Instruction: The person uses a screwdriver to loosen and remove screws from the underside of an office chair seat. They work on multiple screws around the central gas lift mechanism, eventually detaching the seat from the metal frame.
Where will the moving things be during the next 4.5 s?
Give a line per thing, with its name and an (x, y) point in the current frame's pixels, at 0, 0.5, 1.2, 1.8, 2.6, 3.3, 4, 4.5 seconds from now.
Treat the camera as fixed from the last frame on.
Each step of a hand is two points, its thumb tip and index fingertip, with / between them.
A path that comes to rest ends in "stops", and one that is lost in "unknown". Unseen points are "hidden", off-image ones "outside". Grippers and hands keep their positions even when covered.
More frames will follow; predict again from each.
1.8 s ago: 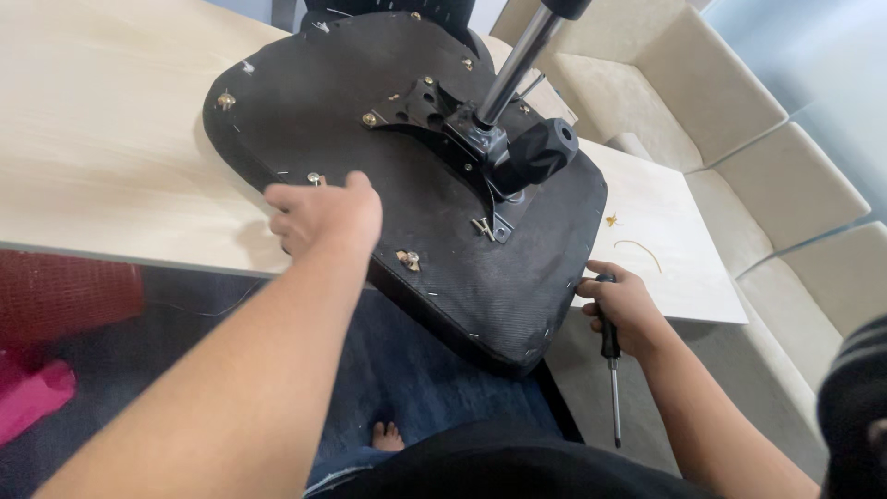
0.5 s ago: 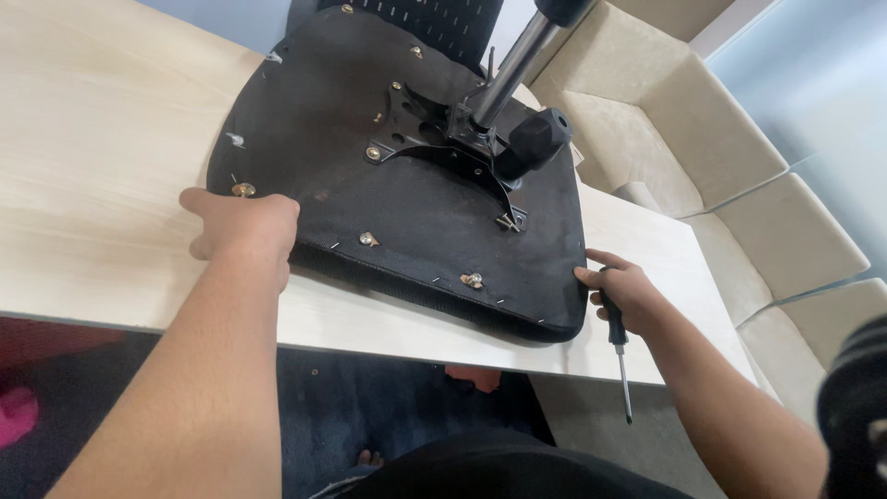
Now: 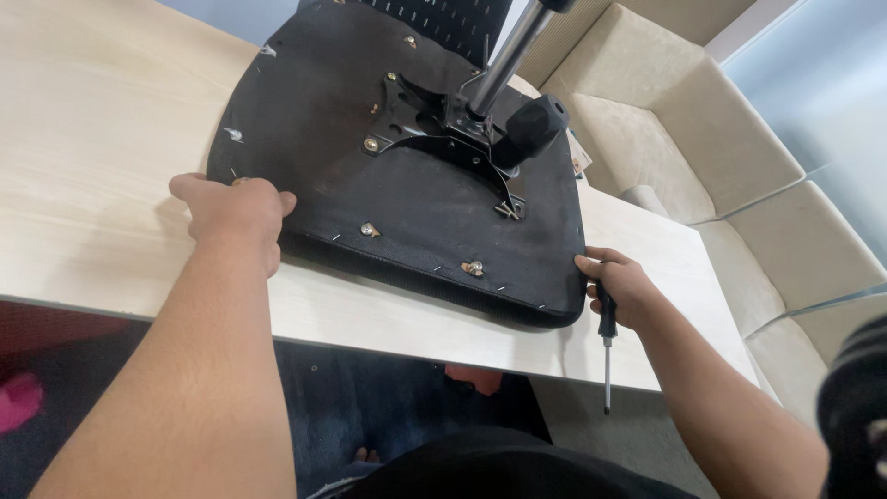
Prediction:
black-handled screwdriver: (607, 323) (615, 315) (584, 213) (561, 212) (547, 209) (553, 201) (578, 193) (588, 193)
left hand: (260, 199)/(215, 183) (300, 209)/(229, 179) (469, 253)/(475, 257) (470, 259)/(478, 258) (471, 259)/(472, 256) (545, 231)/(530, 201) (571, 214)/(562, 186) (584, 217)/(568, 186)
right hand: (577, 260)/(577, 257) (589, 253)/(589, 250) (627, 163)/(654, 149) (589, 183)/(616, 165) (588, 183)/(594, 143) (612, 169)/(614, 143) (628, 168)/(622, 151) (638, 166)/(638, 150)

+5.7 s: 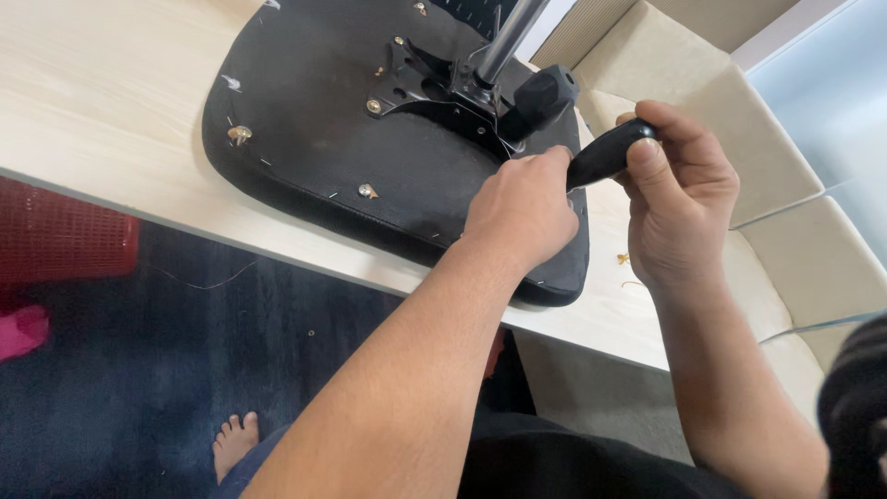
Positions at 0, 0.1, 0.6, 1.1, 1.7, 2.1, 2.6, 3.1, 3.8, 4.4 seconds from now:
black-handled screwdriver: (579, 171) (575, 171) (562, 170) (566, 172) (570, 182) (573, 189) (571, 177) (557, 178) (556, 186) (561, 180)
left hand: (559, 203)/(564, 172) (561, 198)/(561, 179) (535, 194)/(551, 175) (534, 199)/(545, 180) (542, 204)/(551, 177) (556, 220)/(554, 191) (560, 214)/(546, 186) (540, 216)/(539, 169) (545, 224)/(532, 182) (545, 211)/(539, 175)
right hand: (644, 139)/(642, 116) (648, 141)/(646, 111) (621, 139)/(617, 108) (606, 151)/(617, 116) (622, 160)/(625, 127) (629, 161)/(638, 135) (627, 162)/(629, 126) (622, 159)/(615, 128) (610, 167)/(613, 131) (621, 167)/(620, 130)

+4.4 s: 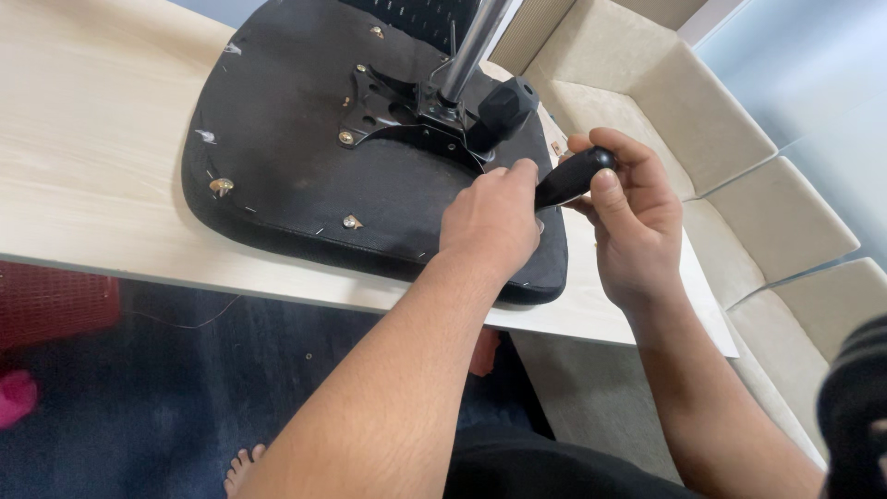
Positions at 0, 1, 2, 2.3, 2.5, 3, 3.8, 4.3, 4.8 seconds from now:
left hand: (536, 222)/(524, 187) (539, 234)/(528, 201) (528, 219)/(540, 193) (540, 232)/(524, 202) (542, 238)/(521, 199) (532, 234)/(522, 201) (535, 233)/(528, 207) (527, 237)/(518, 204) (536, 231)/(523, 205)

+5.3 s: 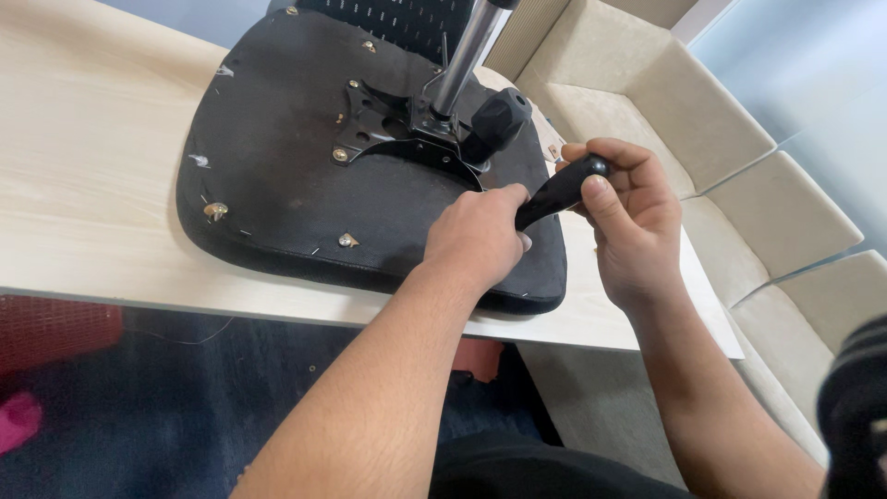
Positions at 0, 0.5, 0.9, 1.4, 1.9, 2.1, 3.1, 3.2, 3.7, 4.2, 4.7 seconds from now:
right hand: (592, 182)/(594, 149) (595, 180)/(597, 149) (593, 180)/(593, 155) (610, 181)/(603, 157) (602, 180)/(591, 149) (595, 182)/(593, 147) (584, 193)/(587, 152) (580, 193)/(586, 151) (588, 193)/(587, 151) stops

